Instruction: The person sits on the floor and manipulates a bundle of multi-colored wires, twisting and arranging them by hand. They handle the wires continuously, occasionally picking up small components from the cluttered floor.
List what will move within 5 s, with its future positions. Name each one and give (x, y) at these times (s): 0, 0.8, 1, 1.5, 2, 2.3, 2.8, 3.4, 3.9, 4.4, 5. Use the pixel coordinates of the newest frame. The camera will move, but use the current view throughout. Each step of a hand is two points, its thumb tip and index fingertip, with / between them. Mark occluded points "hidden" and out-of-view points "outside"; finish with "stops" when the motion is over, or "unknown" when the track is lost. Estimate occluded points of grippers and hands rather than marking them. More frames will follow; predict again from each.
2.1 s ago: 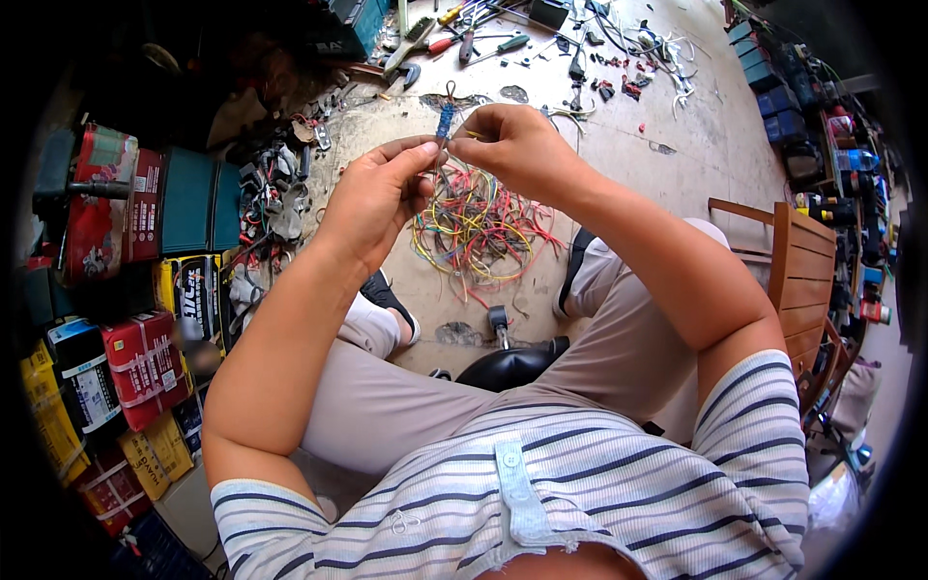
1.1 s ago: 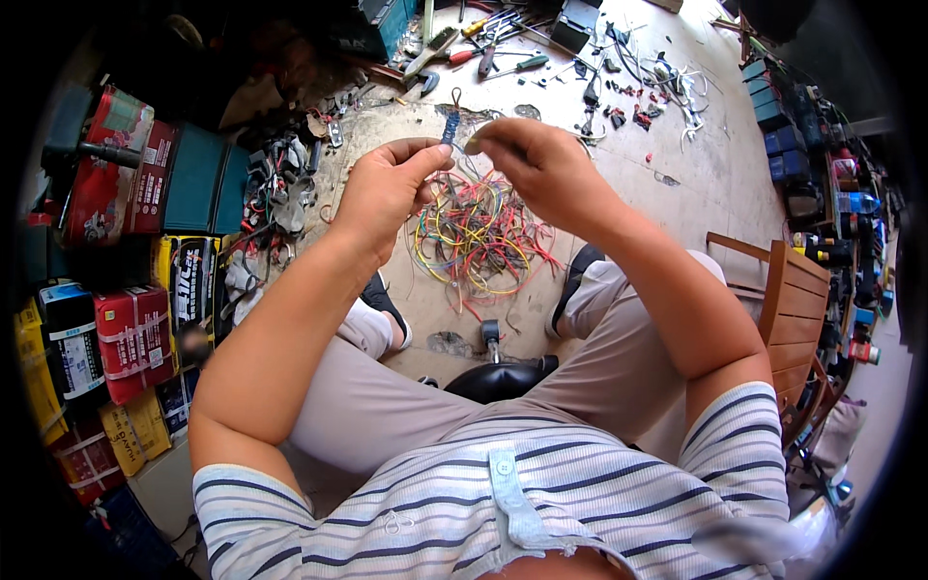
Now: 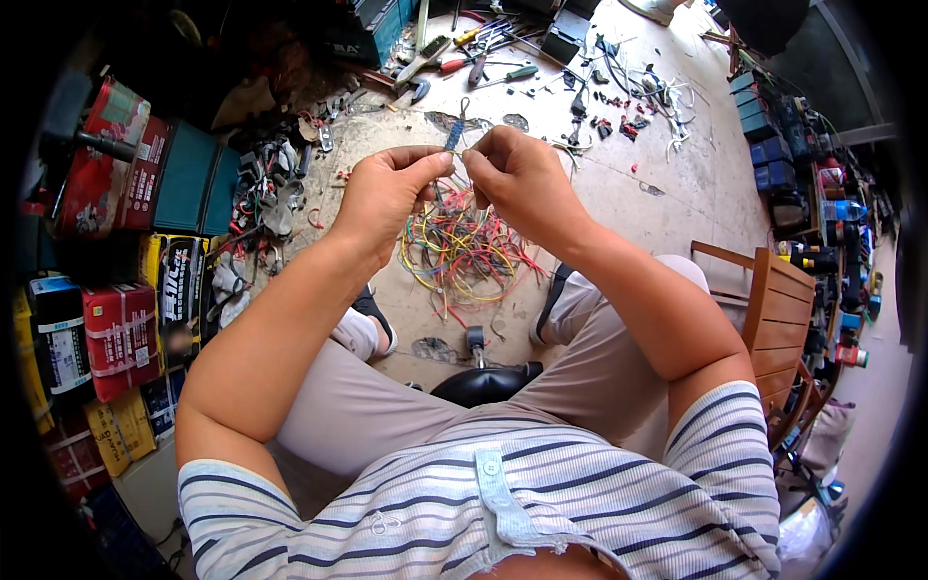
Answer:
blue braided wire bundle with loop and yellow strands: (454, 138) (450, 127) (447, 126) (462, 135) (472, 149) (491, 167) (498, 217) (459, 150) (470, 141) (476, 138) (471, 155)
left hand: (447, 158)/(450, 156) (438, 145)/(443, 144) (433, 143)/(436, 142) (442, 151)/(450, 150) (452, 163)/(459, 164) (464, 181)/(472, 181) (476, 224)/(480, 221) (444, 166)/(447, 168) (450, 155)/(453, 157) (454, 156)/(459, 153) (449, 170)/(454, 161)
right hand: (471, 158)/(478, 170) (465, 156)/(471, 161) (468, 156)/(470, 158) (487, 159)/(486, 155) (493, 162)/(489, 160) (494, 169)/(490, 163) (490, 185)/(489, 178) (528, 112)/(526, 103) (481, 137)/(459, 146) (480, 131)/(460, 132) (500, 115)/(478, 124)

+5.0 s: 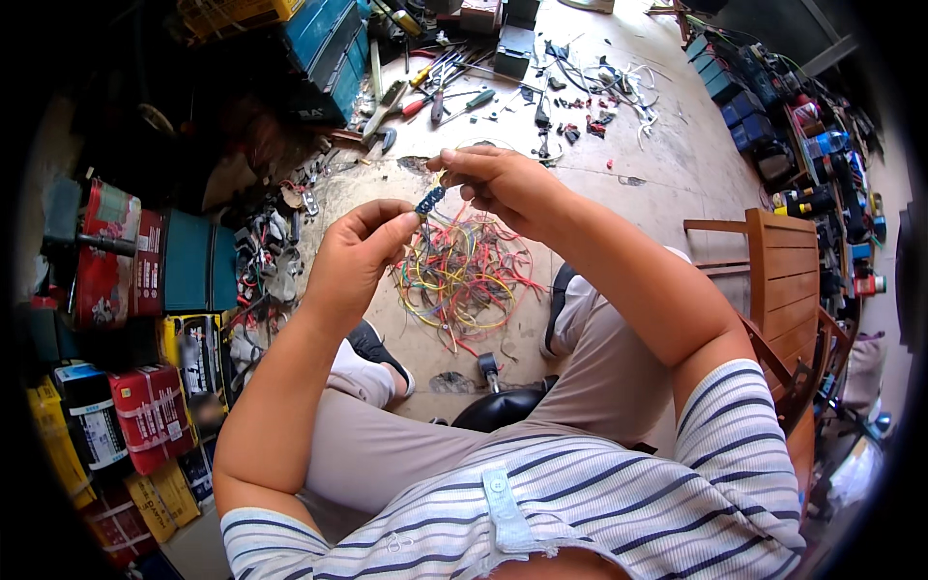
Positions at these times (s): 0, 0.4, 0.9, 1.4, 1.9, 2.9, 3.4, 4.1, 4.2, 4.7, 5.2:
blue braided wire bundle with loop and yellow strands: (429, 202) (430, 217) (445, 267) (455, 287) (450, 287) (498, 322) (517, 338) (528, 352) (525, 354) (525, 362) (476, 308)
left hand: (409, 221)/(414, 211) (410, 237)/(416, 225) (428, 277)/(429, 273) (435, 297)/(436, 292) (433, 293)/(433, 292) (470, 331)/(470, 323) (492, 354)/(497, 342) (501, 358)/(506, 345) (497, 366)/(503, 352) (501, 367)/(501, 356) (458, 316)/(461, 308)
right hand: (447, 157)/(432, 170) (468, 138)/(453, 149) (503, 117)/(488, 123) (507, 115)/(483, 122) (467, 200)/(459, 189) (485, 145)/(470, 153) (469, 182)/(474, 205) (472, 210)/(455, 208) (462, 207)/(446, 200) (461, 188)/(452, 194) (468, 240)/(465, 242)

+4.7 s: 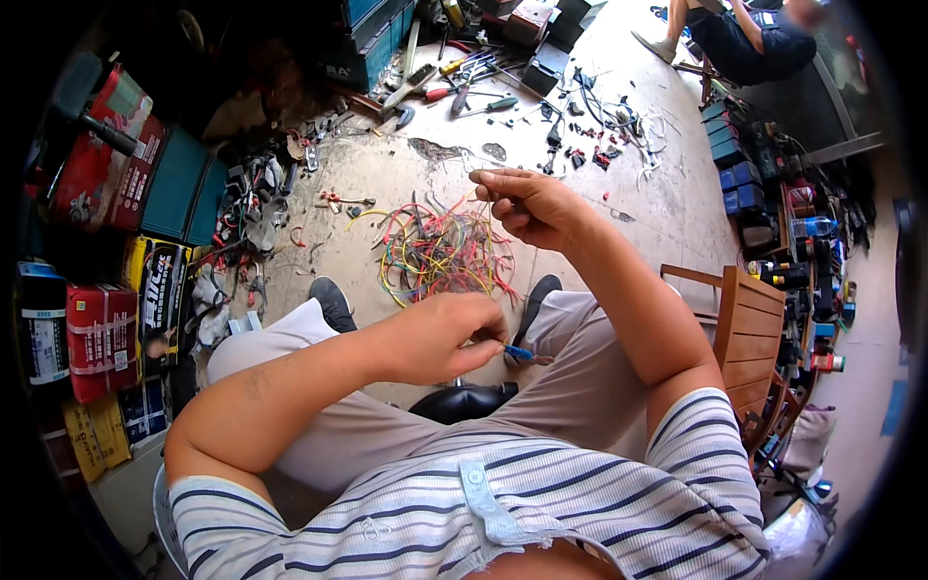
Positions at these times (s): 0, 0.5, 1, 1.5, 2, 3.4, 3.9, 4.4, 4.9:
blue braided wire bundle with loop and yellow strands: (516, 352) (484, 289) (471, 279) (470, 278) (469, 277) (466, 269) (465, 259) stops
left hand: (496, 351)/(496, 342) (465, 293)/(466, 287) (451, 284)/(448, 279) (451, 279)/(447, 278) (450, 279)/(444, 278) (449, 275)/(442, 274) (452, 262)/(451, 271) stops
right hand: (488, 176)/(477, 179) (496, 222)/(489, 223) (506, 260)/(500, 251) (495, 266)/(497, 258) (492, 263)/(494, 255) (484, 255)/(488, 245) (481, 249)/(488, 238) (486, 241)/(501, 233) (487, 244)/(500, 236)

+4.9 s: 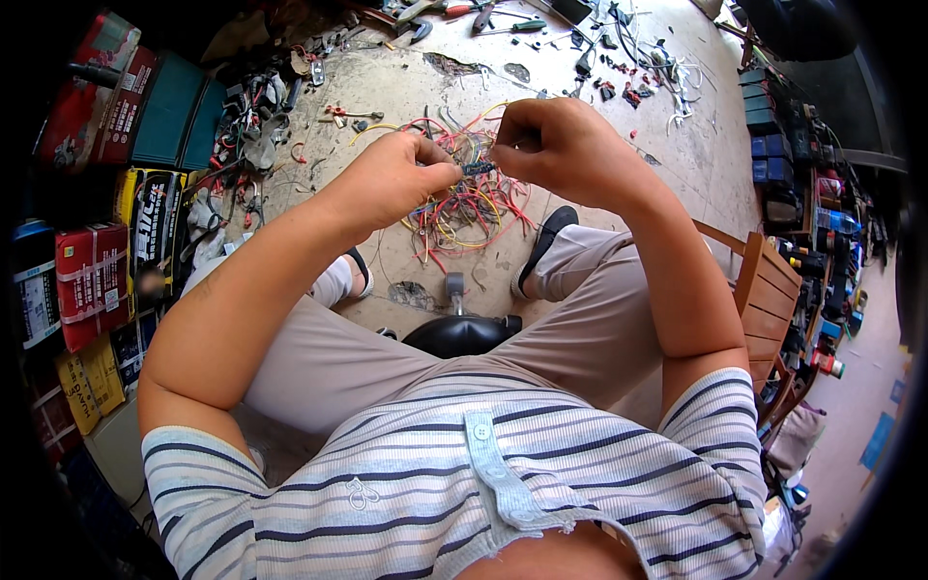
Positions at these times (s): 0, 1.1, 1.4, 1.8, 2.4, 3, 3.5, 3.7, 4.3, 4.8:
left hand: (459, 176)/(452, 181) (461, 176)/(454, 184) (461, 178)/(455, 186) (460, 176)/(453, 184) (460, 182)/(457, 190) (457, 180)/(456, 188) (457, 186)/(452, 193) (458, 187)/(452, 194) stops
right hand: (503, 154)/(519, 148) (499, 148)/(517, 150) (502, 151)/(517, 151) (495, 163)/(503, 154) (489, 173)/(491, 161) (494, 166)/(493, 156) (494, 173)/(489, 160) (501, 173)/(491, 159) (495, 185)/(481, 172) (498, 187)/(484, 175)

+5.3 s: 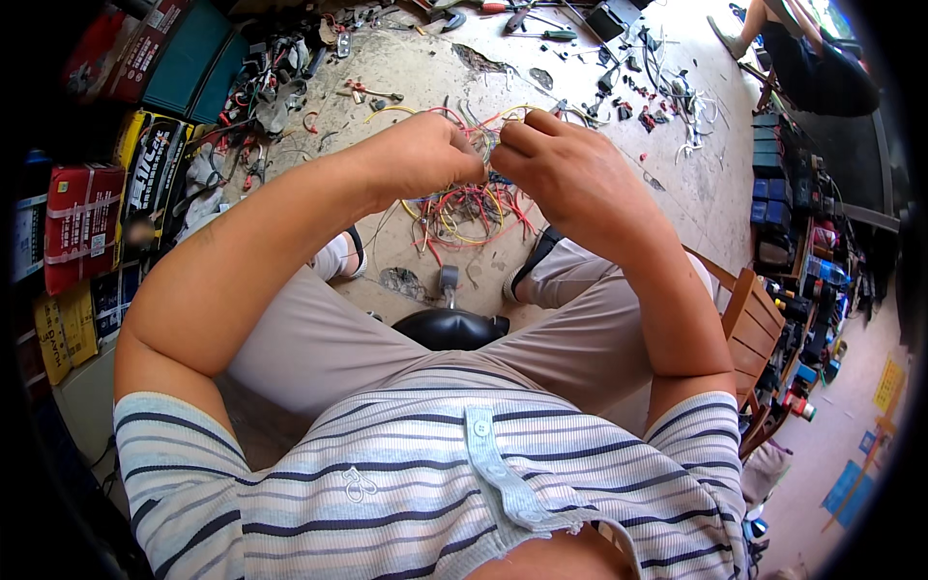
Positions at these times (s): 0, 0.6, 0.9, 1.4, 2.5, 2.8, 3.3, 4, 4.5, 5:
blue braided wire bundle with loop and yellow strands: (496, 177) (497, 167) (496, 168) (492, 171) (495, 156) (508, 128) (503, 83) (506, 81) (474, 51) (492, 75)
left hand: (483, 179)/(471, 185) (481, 172)/(476, 172) (483, 173)/(477, 174) (481, 177)/(466, 183) (489, 162)/(478, 171) (490, 133)/(496, 139) (475, 92)/(495, 94) (475, 91)/(500, 93) (442, 56)/(467, 56) (476, 75)/(510, 79)
right hand: (527, 181)/(514, 168) (518, 165)/(521, 155) (525, 169)/(518, 159) (518, 182)/(510, 170) (512, 156)/(504, 140) (531, 115)/(531, 96) (528, 124)/(516, 116) (513, 119)/(507, 117) (508, 167)/(503, 164) (511, 100)/(497, 95)

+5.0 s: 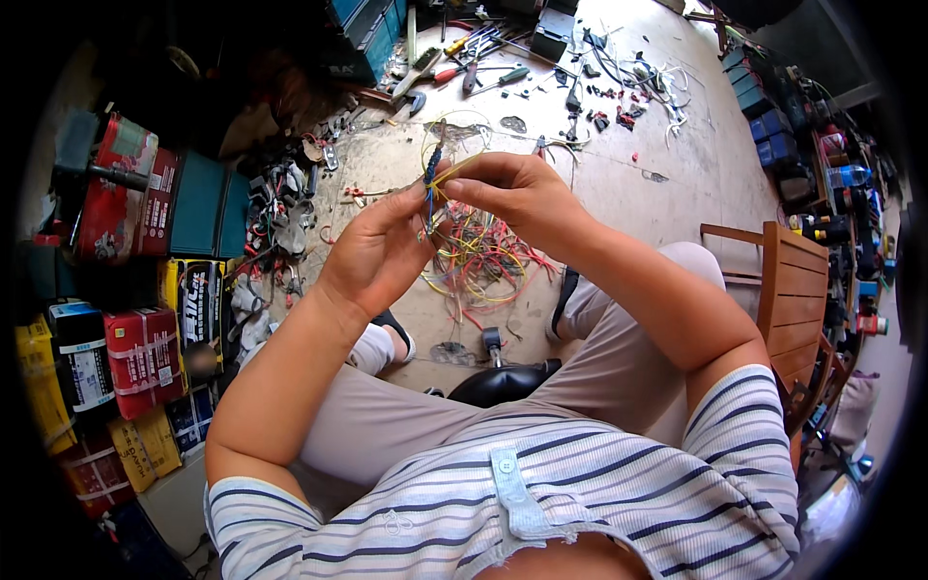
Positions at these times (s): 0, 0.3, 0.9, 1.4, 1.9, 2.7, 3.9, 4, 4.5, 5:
blue braided wire bundle with loop and yellow strands: (432, 173) (433, 172) (435, 176) (433, 182) (432, 181) (421, 160) (455, 187) (450, 183) (451, 185) (457, 202)
left hand: (415, 183)/(448, 169) (416, 187)/(444, 172) (419, 190)/(443, 172) (422, 195)/(451, 171) (421, 195)/(448, 172) (396, 182)/(423, 160) (436, 206)/(445, 198) (434, 205)/(444, 196) (439, 207)/(441, 198) (446, 221)/(442, 215)
right hand: (456, 187)/(447, 183) (452, 193)/(443, 185) (456, 190)/(445, 189) (457, 193)/(455, 200) (458, 203)/(449, 204) (487, 263)/(489, 256) (463, 212)/(462, 208) (464, 208)/(463, 205) (484, 182)/(475, 166) (479, 197)/(480, 189)

